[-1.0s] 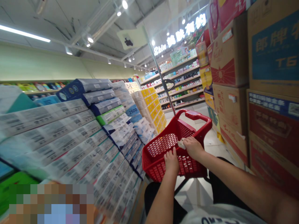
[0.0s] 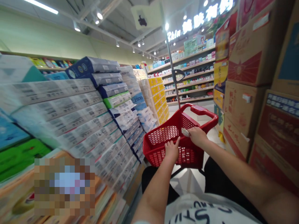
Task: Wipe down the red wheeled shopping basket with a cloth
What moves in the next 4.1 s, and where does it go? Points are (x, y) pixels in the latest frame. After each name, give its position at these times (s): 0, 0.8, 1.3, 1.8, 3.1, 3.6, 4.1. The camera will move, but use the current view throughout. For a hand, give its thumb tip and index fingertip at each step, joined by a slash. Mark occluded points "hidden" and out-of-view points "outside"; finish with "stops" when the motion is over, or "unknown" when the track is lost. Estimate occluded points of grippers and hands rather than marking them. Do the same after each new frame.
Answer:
red wheeled shopping basket: (177, 141) (180, 142) (181, 141) (180, 140) (176, 140) (177, 138) (181, 134)
white cloth: (185, 133) (186, 139) (192, 135) hidden (185, 134) (177, 140) (185, 135)
left hand: (177, 148)/(179, 137) (178, 150)/(180, 138) (179, 151)/(180, 138) (179, 150)/(180, 138) (171, 148)/(173, 137) (168, 149)/(166, 137) (179, 145)/(179, 135)
right hand: (190, 135)/(188, 135) (193, 138)/(185, 135) (196, 137)/(190, 134) unknown

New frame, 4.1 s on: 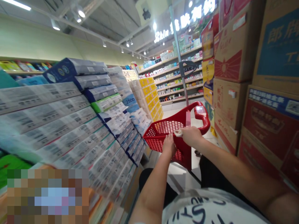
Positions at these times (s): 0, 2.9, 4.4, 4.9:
red wheeled shopping basket: (175, 133) (171, 137) stops
white cloth: (178, 133) (186, 139) (182, 137) (187, 138)
right hand: (184, 133)/(183, 134) (192, 139)/(183, 134) (187, 137)/(185, 135) (191, 139)/(184, 134)

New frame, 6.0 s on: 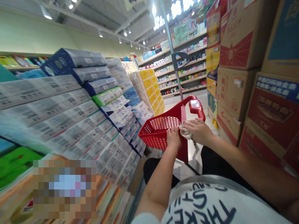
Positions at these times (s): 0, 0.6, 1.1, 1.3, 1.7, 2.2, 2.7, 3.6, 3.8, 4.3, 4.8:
right hand: (189, 131)/(183, 128) (186, 130)/(183, 127) (188, 130)/(184, 126) (190, 128)/(186, 125) (189, 128)/(186, 126) (184, 130)/(181, 127) (182, 132)/(179, 129) (190, 126)/(186, 125) (190, 125)/(186, 124) (191, 130)/(184, 126) (187, 128)/(185, 128)

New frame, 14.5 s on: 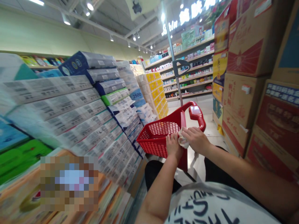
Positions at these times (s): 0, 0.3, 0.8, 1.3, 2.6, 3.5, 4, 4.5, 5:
white cloth: (183, 139) (184, 138) (184, 139) (183, 139) (184, 141) (182, 141) (184, 142) (186, 142) (189, 137)

